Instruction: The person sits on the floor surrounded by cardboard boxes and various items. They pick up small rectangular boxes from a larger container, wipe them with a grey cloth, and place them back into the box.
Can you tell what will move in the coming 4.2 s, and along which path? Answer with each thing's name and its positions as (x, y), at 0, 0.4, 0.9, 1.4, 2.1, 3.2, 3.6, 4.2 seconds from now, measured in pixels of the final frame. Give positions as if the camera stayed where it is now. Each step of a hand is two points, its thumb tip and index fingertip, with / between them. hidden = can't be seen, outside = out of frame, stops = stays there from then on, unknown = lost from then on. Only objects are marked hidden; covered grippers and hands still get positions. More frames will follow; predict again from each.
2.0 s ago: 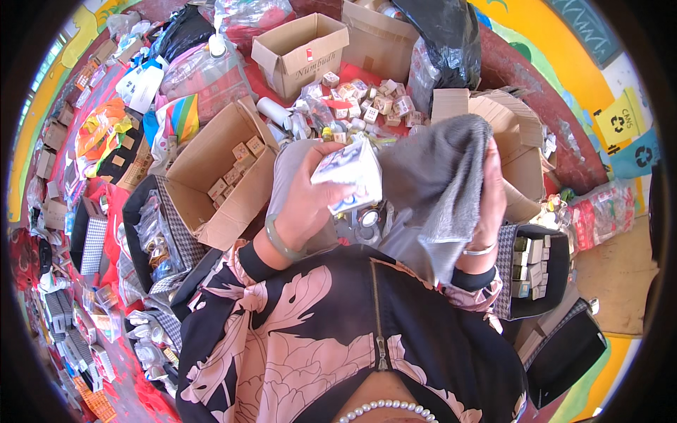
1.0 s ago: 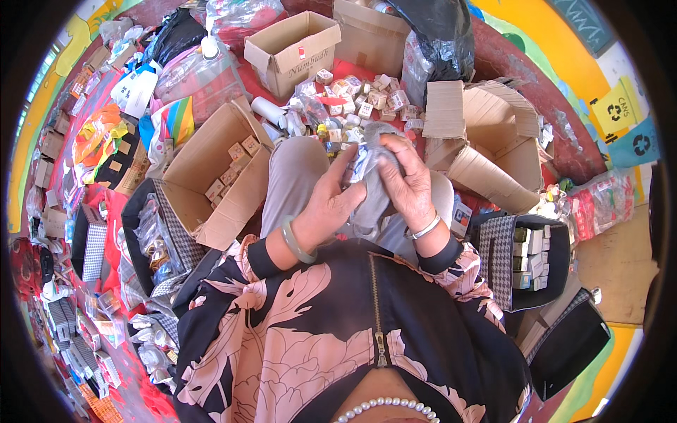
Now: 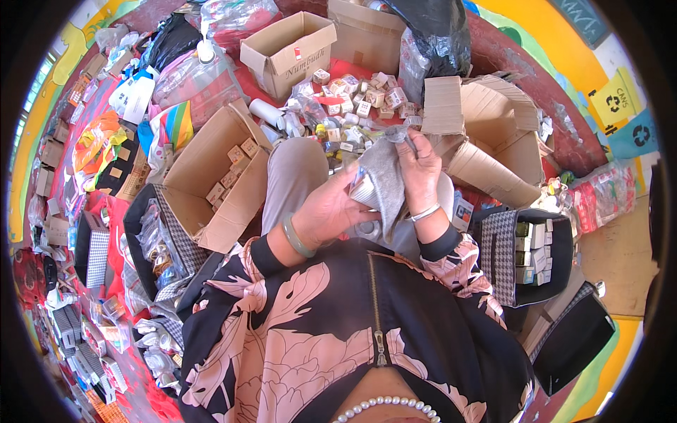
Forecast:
grey cloth: (385, 178) (424, 160) (364, 145) (389, 154) (397, 153) (387, 161) (390, 166) (380, 163)
small white box with blue and pink print: (364, 188) (347, 167) (355, 180) (341, 166) (176, 144) (230, 170) (226, 164) (225, 164)
left hand: (355, 169)/(381, 171) (330, 159)/(361, 151) (338, 161)/(366, 164) (332, 163)/(350, 149) (195, 147)/(200, 138) (239, 180)/(235, 180) (236, 168)/(232, 173) (238, 177)/(233, 177)
right hand: (399, 140)/(399, 130) (463, 133)/(440, 119) (378, 165)/(363, 154) (408, 138)/(390, 133) (412, 116)/(393, 112) (394, 127)/(383, 130) (403, 133)/(391, 135) (390, 130)/(379, 133)

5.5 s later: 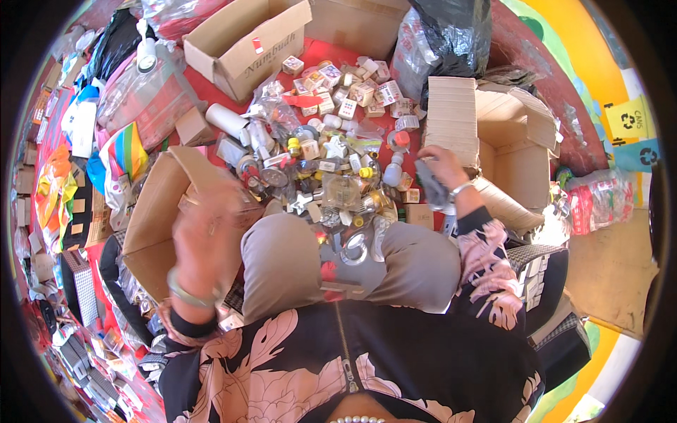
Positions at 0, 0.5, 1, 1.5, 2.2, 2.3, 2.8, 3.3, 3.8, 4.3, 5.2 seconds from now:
grey cloth: (433, 184) (393, 146) (399, 145) (394, 148) (483, 334) (365, 353) (350, 356) (418, 287) (373, 296) (348, 324) (373, 320)
small white box with ring pictures: (407, 124) (407, 124) (407, 125) (385, 113) (366, 312) (347, 334) (338, 362) (346, 352) (346, 336) (330, 313) (346, 321)
left hand: (228, 211)/(233, 201) (367, 223)/(368, 214) (364, 193)/(364, 186) (361, 194)/(353, 170) (367, 323)/(336, 260) (367, 348)/(348, 290) (355, 364)/(348, 315) (344, 363)/(324, 306) (352, 338)/(333, 296) (307, 306)/(338, 274) (332, 309)/(362, 289)
right hand: (427, 160)/(421, 157) (394, 129)/(415, 127) (400, 127)/(415, 129) (399, 124)/(390, 110) (520, 339)/(505, 291) (379, 362)/(368, 342) (359, 358)/(347, 335) (447, 254)/(416, 250) (382, 261)/(367, 251) (342, 324)/(338, 304) (382, 305)/(370, 277)

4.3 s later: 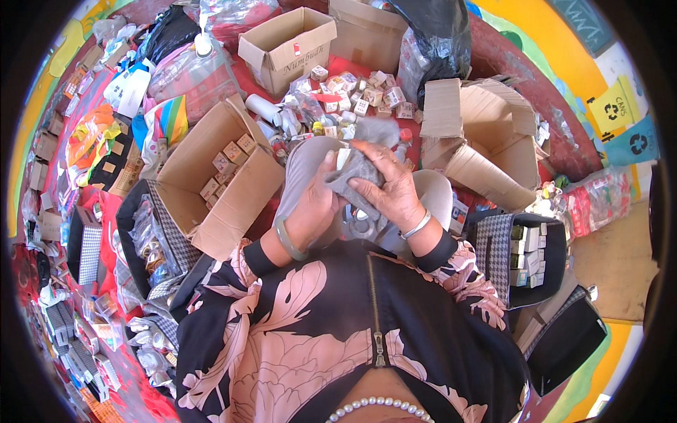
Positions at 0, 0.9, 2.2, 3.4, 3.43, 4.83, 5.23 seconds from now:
grey cloth: (360, 174) (379, 181) (402, 166) (378, 194) (374, 193) (386, 165) (384, 167)
small white box with ring pictures: (347, 164) (358, 173) (357, 170) (346, 177) (338, 177) (216, 175) (218, 171)
left hand: (330, 159)/(353, 152) (348, 165)/(370, 166) (341, 164)/(365, 161) (339, 166)/(359, 162) (335, 166)/(354, 162) (226, 186)/(224, 188) (222, 196)/(221, 198)
right hand: (355, 180)/(354, 145) (385, 159)/(376, 140) (421, 144)/(409, 132) (391, 148)/(375, 144) (387, 145)/(372, 143) (393, 133)/(385, 135) (392, 133)/(383, 135)

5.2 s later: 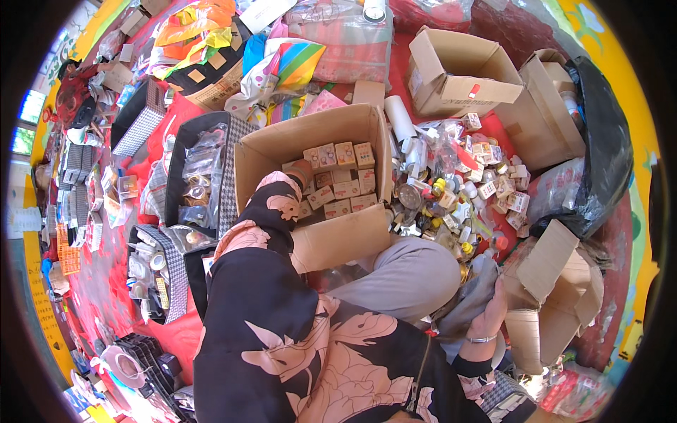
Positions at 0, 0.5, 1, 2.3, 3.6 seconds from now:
grey cloth: (472, 296) (512, 311) (509, 266) (514, 252) (474, 374)
flat white box with pink label: (517, 201) (517, 201) (517, 201) (537, 213) (455, 355)
left hand: (302, 173)/(301, 173) (304, 163)/(300, 161) (470, 299)/(474, 296) (494, 252)/(496, 243) (438, 374)/(472, 319)
right hand: (502, 274)/(494, 265) (560, 303)/(549, 287) (531, 236)/(528, 231) (531, 236)/(540, 216) (443, 380)/(470, 374)

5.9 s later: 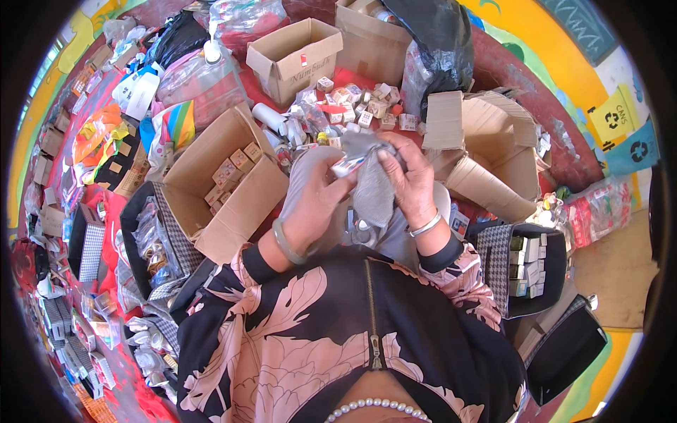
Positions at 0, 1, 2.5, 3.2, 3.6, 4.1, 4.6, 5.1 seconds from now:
grey cloth: (370, 174) (371, 187) (435, 161) (430, 163) (377, 196) (427, 181) (371, 155) (423, 153)
flat white box with pink label: (349, 164) (351, 186) (356, 168) (345, 162) (350, 174) (348, 155) (354, 174) (350, 159)
left hand: (352, 173)/(348, 163) (364, 206)/(358, 168) (337, 166)/(357, 147) (329, 156)/(353, 145) (346, 166)/(372, 163) (311, 150)/(352, 143) (344, 159)/(383, 175) (337, 155)/(351, 149)
right hand: (378, 155)/(382, 137) (367, 176)/(375, 143) (451, 140)/(430, 122) (450, 146)/(429, 123) (382, 164)/(382, 148) (459, 148)/(442, 141) (373, 185)/(377, 147) (452, 143)/(433, 126)

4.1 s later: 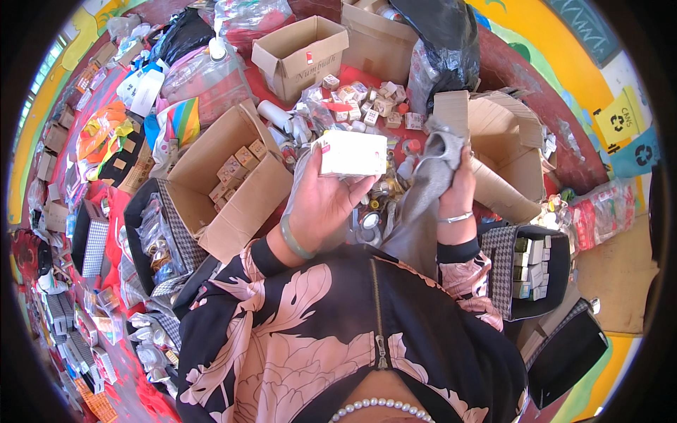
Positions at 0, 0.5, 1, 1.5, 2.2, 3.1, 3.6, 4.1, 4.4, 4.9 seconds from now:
grey cloth: (432, 180) (376, 153) (428, 151) (395, 153) (380, 138) (409, 152) (399, 171) (395, 171) (390, 167) (388, 169)
flat white box with pink label: (352, 153) (358, 172) (354, 157) (374, 176) (358, 158) (269, 139) (213, 183) (217, 187) stops
left hand: (315, 148)/(356, 141) (348, 157)/(387, 173) (341, 153)/(355, 147) (355, 172)/(361, 154) (340, 156)/(382, 163) (261, 157)/(275, 142) (210, 187)/(189, 186) (220, 195)/(205, 176) (222, 194)/(206, 185) (232, 193)/(217, 193)
right hand: (464, 146)/(448, 139) (378, 184)/(382, 145) (458, 141)/(438, 124) (404, 152)/(408, 135) (379, 168)/(386, 135) (434, 129)/(430, 125) (409, 137)/(405, 138) (405, 144)/(398, 146) (400, 144)/(392, 147) (396, 146)/(390, 148)

